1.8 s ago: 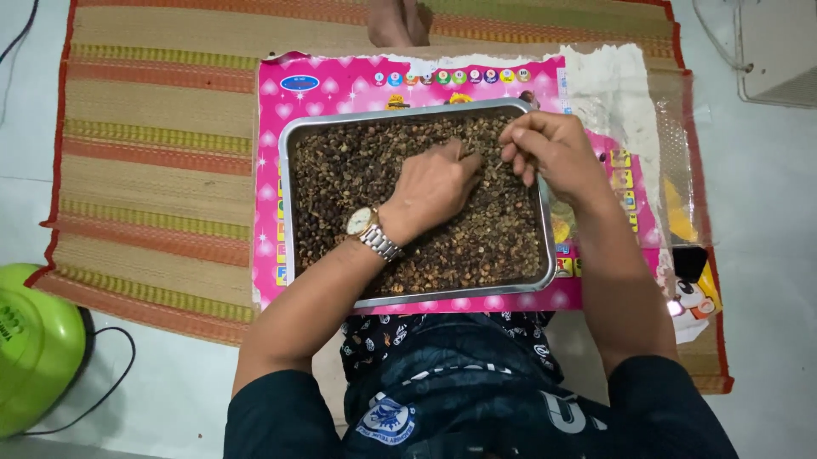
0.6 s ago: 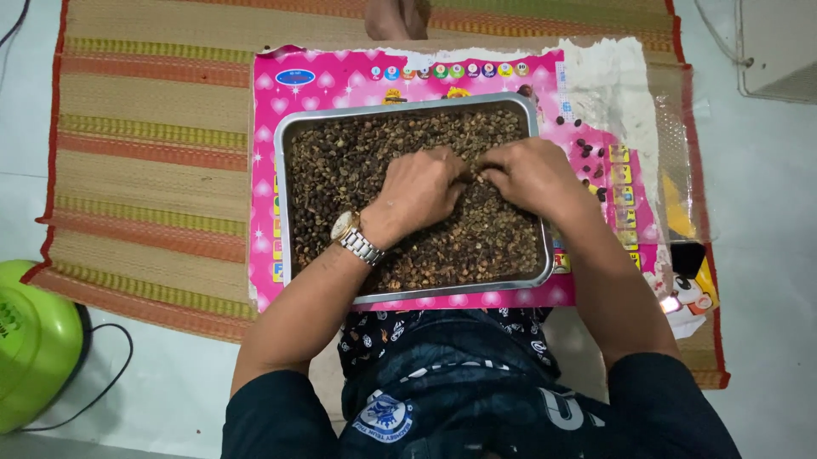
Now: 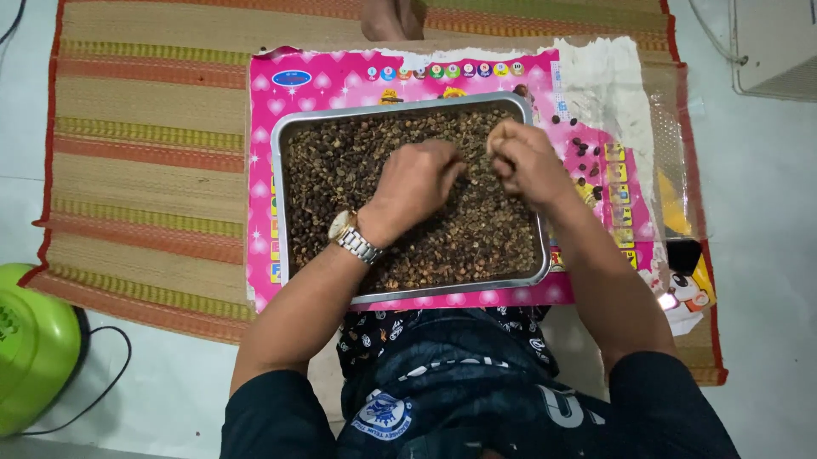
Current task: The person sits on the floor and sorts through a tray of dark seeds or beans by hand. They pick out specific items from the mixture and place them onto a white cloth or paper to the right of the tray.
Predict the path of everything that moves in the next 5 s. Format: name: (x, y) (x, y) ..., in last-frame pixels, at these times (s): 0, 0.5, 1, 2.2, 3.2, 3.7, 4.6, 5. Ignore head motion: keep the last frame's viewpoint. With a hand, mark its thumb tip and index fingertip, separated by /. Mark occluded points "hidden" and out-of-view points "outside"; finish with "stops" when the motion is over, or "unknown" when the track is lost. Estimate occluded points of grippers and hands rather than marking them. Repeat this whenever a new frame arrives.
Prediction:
left hand: (455, 165)/(456, 161) (453, 136)/(454, 130) (451, 169)/(455, 157) (426, 165)/(429, 164) (420, 169)/(421, 164) (456, 145)/(461, 133) (441, 155)/(439, 149) (416, 137)/(415, 127)
right hand: (496, 141)/(489, 148) (567, 116)/(539, 131) (528, 172)/(522, 160) (500, 149)/(504, 145) (470, 167)/(468, 170) (496, 135)/(469, 160) (498, 169)/(498, 165) (420, 200)/(426, 199)

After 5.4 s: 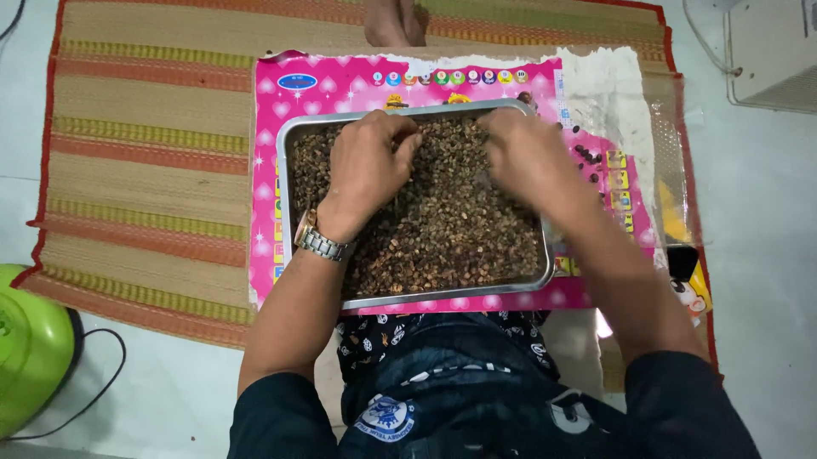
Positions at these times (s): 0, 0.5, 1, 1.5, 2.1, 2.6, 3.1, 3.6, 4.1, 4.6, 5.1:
left hand: (412, 143)/(413, 134) (411, 163)/(421, 153) (466, 177)/(501, 187) (481, 213)/(487, 218) (384, 216)/(399, 199) (368, 205)/(378, 193) (394, 204)/(400, 188) (435, 265)/(450, 224) (419, 223)/(423, 218) (352, 201)/(359, 198) (471, 238)/(476, 240)
right hand: (495, 136)/(484, 125) (432, 183)/(429, 175) (455, 282)/(457, 272) (532, 203)/(529, 190) (488, 155)/(487, 133) (434, 180)/(429, 167) (476, 180)/(470, 180) (512, 268)/(508, 201) (455, 209)/(434, 183) (374, 186)/(348, 175) (514, 145)/(505, 132)

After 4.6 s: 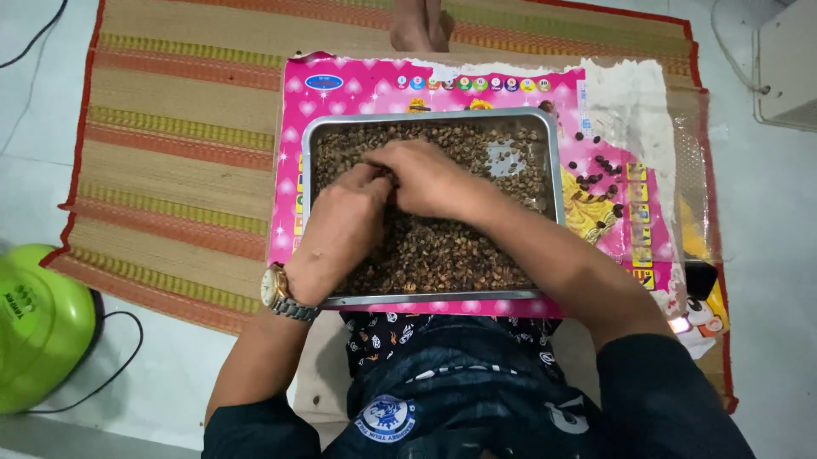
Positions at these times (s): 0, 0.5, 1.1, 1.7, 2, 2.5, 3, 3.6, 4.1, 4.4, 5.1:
left hand: (376, 198)/(382, 195) (490, 243)/(494, 245) (504, 271)/(509, 270) (426, 254)/(418, 247) (479, 263)/(480, 262) (478, 253)/(479, 258) (403, 204)/(407, 210) (483, 276)/(482, 278) (433, 215)/(432, 217) (431, 217)/(433, 219) (451, 161)/(449, 166)
right hand: (398, 185)/(373, 172) (538, 154)/(530, 140) (502, 204)/(508, 211) (449, 186)/(432, 174) (558, 262)/(547, 223) (499, 254)/(488, 238) (452, 203)/(425, 170) (526, 273)/(522, 241) (477, 205)/(456, 184) (543, 186)/(537, 165) (537, 166)/(531, 152)

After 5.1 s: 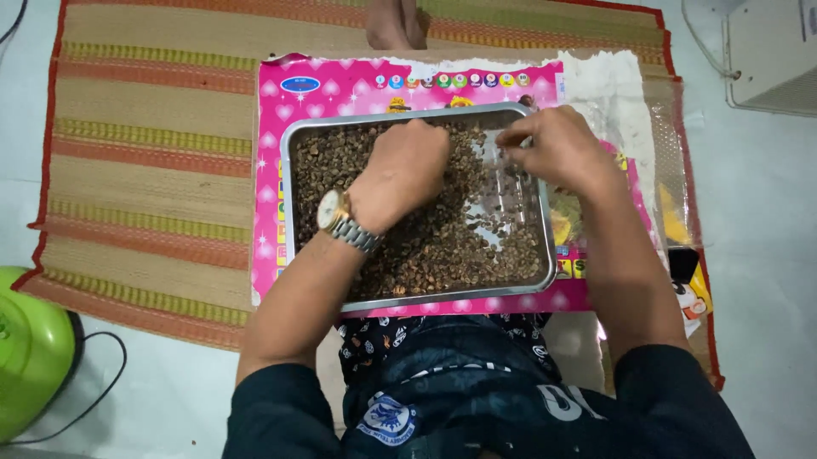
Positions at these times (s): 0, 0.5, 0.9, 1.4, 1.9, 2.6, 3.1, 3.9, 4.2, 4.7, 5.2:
left hand: (428, 160)/(426, 164) (434, 157)/(431, 160) (437, 160)/(437, 162) (433, 162)/(434, 167) (448, 162)/(448, 162) (440, 155)/(436, 151) (442, 191)/(443, 197) (435, 187)/(435, 191) (444, 140)/(450, 152) (443, 174)/(448, 177) (441, 182)/(436, 185)
right hand: (513, 160)/(506, 147) (515, 149)/(514, 139) (515, 149)/(515, 148) (553, 154)/(554, 152) (495, 182)/(491, 176) (494, 182)/(493, 178) (488, 182)/(486, 176) (492, 191)/(485, 187) (476, 194)/(477, 199) (474, 185)/(471, 188) (533, 159)/(527, 161)

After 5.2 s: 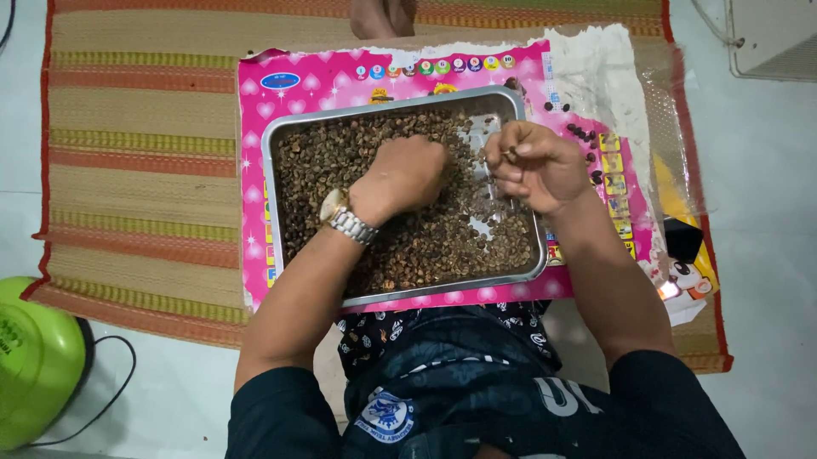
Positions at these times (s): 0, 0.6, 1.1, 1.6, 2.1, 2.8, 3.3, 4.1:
left hand: (431, 177)/(426, 180) (565, 137)/(581, 98) (372, 124)/(366, 83) (290, 191)/(271, 176) (288, 157)/(280, 151) (436, 155)/(433, 159) (430, 157)/(426, 153) (444, 157)/(449, 158)
right hand: (522, 148)/(516, 151) (624, 142)/(622, 131) (553, 135)/(544, 138) (542, 167)/(535, 162) (557, 206)/(547, 177) (500, 153)/(497, 155) (465, 165)/(462, 171) (469, 168)/(475, 168)

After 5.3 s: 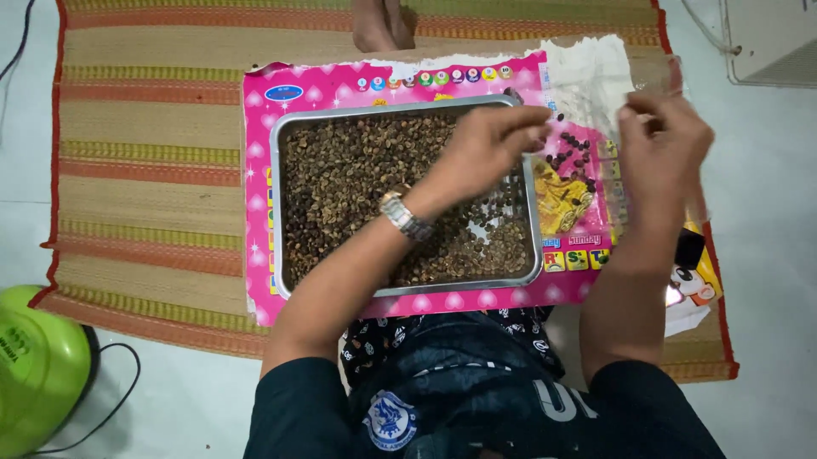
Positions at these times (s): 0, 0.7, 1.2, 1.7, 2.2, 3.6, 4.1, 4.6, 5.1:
left hand: (537, 130)/(552, 113) (451, 162)/(456, 165) (476, 173)/(475, 170) (482, 177)/(481, 175) (492, 155)/(497, 156) (477, 162)/(484, 160) (529, 132)/(532, 130) (492, 169)/(493, 174) (488, 180)/(487, 179)
right hand: (629, 116)/(627, 100) (502, 185)/(502, 176) (502, 173)/(508, 167) (584, 140)/(583, 128) (572, 128)/(571, 113) (547, 118)/(553, 90) (634, 97)/(649, 70) (590, 102)/(605, 78) (586, 105)/(597, 84)

